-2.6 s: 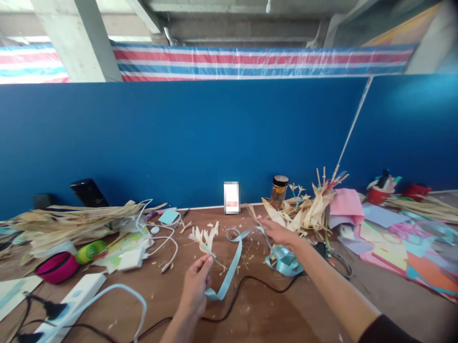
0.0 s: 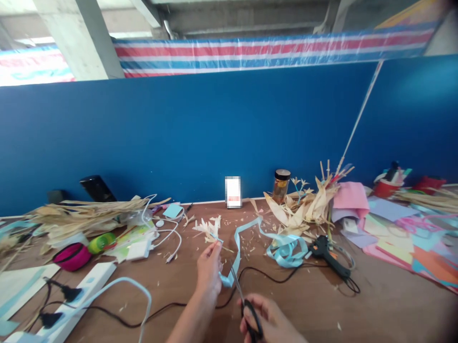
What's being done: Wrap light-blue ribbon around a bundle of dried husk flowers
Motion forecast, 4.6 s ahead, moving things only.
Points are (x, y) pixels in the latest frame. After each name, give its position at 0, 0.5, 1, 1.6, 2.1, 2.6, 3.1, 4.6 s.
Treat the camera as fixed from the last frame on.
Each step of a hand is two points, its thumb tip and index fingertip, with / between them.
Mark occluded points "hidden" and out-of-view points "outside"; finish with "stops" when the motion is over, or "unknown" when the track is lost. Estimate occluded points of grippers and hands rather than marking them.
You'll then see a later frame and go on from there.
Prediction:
bundle of dried husk flowers: (210, 231) (210, 232) (213, 233) (210, 231) (206, 235) (208, 235) (223, 237) (232, 228)
light-blue ribbon: (237, 259) (237, 259) (238, 259) (241, 259) (241, 261) (237, 267) (236, 276) (236, 274)
black-handled scissors: (245, 305) (240, 301) (241, 292) (247, 308) (250, 226) (245, 231) stops
left hand: (223, 242)/(221, 244) (223, 243)/(221, 245) (228, 244)/(225, 248) (222, 243)/(219, 245) (217, 247)/(215, 247) (217, 249)/(216, 251) (232, 252)/(232, 251) (234, 243)/(234, 239)
right hand: (242, 309)/(238, 309) (235, 291)/(232, 291) (234, 282)/(233, 282) (241, 306)/(242, 298) (255, 230)/(253, 224) (252, 235)/(249, 232) (233, 254)/(233, 255) (236, 242)/(238, 247)

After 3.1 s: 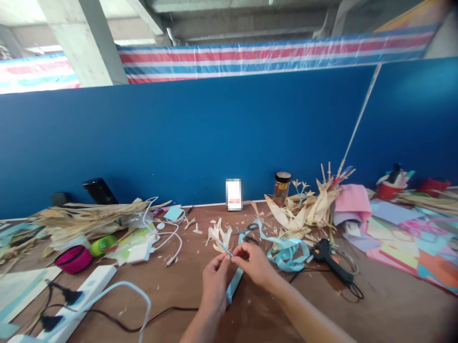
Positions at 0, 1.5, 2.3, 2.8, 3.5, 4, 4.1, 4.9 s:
bundle of dried husk flowers: (223, 240) (232, 230) (233, 231) (233, 232) (230, 233) stops
left hand: (232, 255)/(232, 254) (234, 246)/(234, 242) (230, 246)/(227, 244) (232, 248)/(230, 249) stops
right hand: (233, 257)/(233, 258) (236, 245)/(238, 250) (238, 244)/(239, 250) (237, 246)/(238, 251) (235, 248)/(235, 253) stops

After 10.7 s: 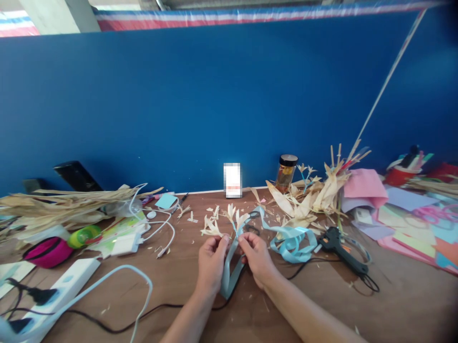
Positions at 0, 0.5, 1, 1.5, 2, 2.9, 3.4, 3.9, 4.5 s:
bundle of dried husk flowers: (236, 219) (242, 215) (241, 216) (233, 219) (234, 212) (234, 205) (233, 206) (236, 207) (237, 207)
light-blue ribbon: (233, 279) (233, 274) (233, 275) (235, 272) (238, 269) (237, 267) (241, 260) (242, 260) (245, 270)
left hand: (227, 237)/(229, 241) (221, 244)/(222, 252) (216, 243)/(215, 249) (238, 244)/(236, 237) (236, 230)/(237, 228) (236, 222)/(238, 222) (237, 222)/(238, 223) (243, 224)/(244, 228) (243, 225)/(240, 234)
right hand: (239, 237)/(239, 242) (243, 234)/(243, 240) (242, 235)/(243, 241) (240, 238)/(237, 244) (240, 229)/(237, 233) (237, 220)/(238, 227) (243, 215)/(241, 221) stops

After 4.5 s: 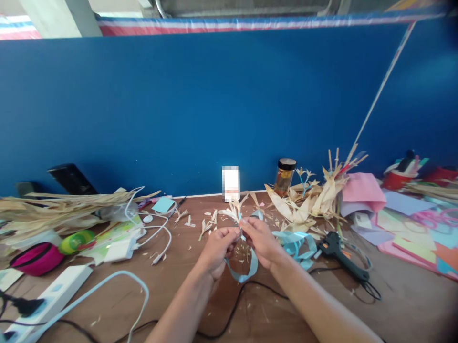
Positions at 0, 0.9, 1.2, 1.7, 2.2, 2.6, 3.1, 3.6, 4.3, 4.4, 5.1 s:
light-blue ribbon: (243, 277) (239, 278) (241, 279) (239, 279) (240, 277) (240, 278) (240, 275) (243, 276) (243, 265) stops
left hand: (241, 230)/(238, 240) (239, 234)/(236, 243) (240, 231)/(238, 241) (240, 235)/(236, 243) (240, 234)/(235, 236) (237, 234)/(239, 233) (240, 232)/(241, 230) (242, 231)/(245, 236) (240, 231)/(242, 232) (240, 231)/(242, 232) (242, 231)/(241, 238)

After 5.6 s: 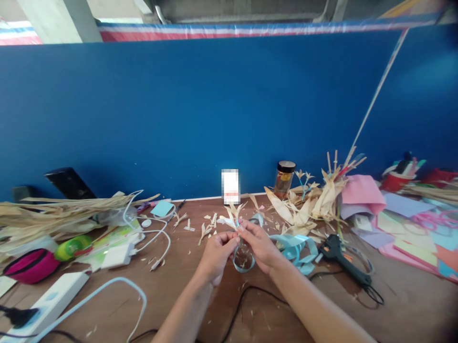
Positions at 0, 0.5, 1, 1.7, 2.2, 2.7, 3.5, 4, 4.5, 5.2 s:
bundle of dried husk flowers: (233, 218) (226, 216) (228, 217) (233, 217) (227, 217) (228, 217) (196, 223) (197, 224) (198, 222) (197, 219)
light-blue ribbon: (244, 270) (243, 273) (242, 271) (243, 271) (244, 270) (244, 270) (231, 236) (228, 286) (220, 272) (227, 279)
left hand: (243, 236)/(240, 246) (233, 232)/(233, 233) (235, 234)/(235, 235) (239, 236)/(241, 239) (234, 234)/(235, 235) (235, 234)/(235, 235) (208, 237)/(206, 236) (207, 239)/(204, 239) (207, 239)/(206, 240) (203, 239)/(202, 240)
right hand: (240, 227)/(240, 235) (236, 232)/(233, 229) (236, 232)/(235, 235) (238, 228)/(238, 234) (236, 232)/(236, 233) (237, 231)/(238, 236) (248, 236)/(241, 237) unknown

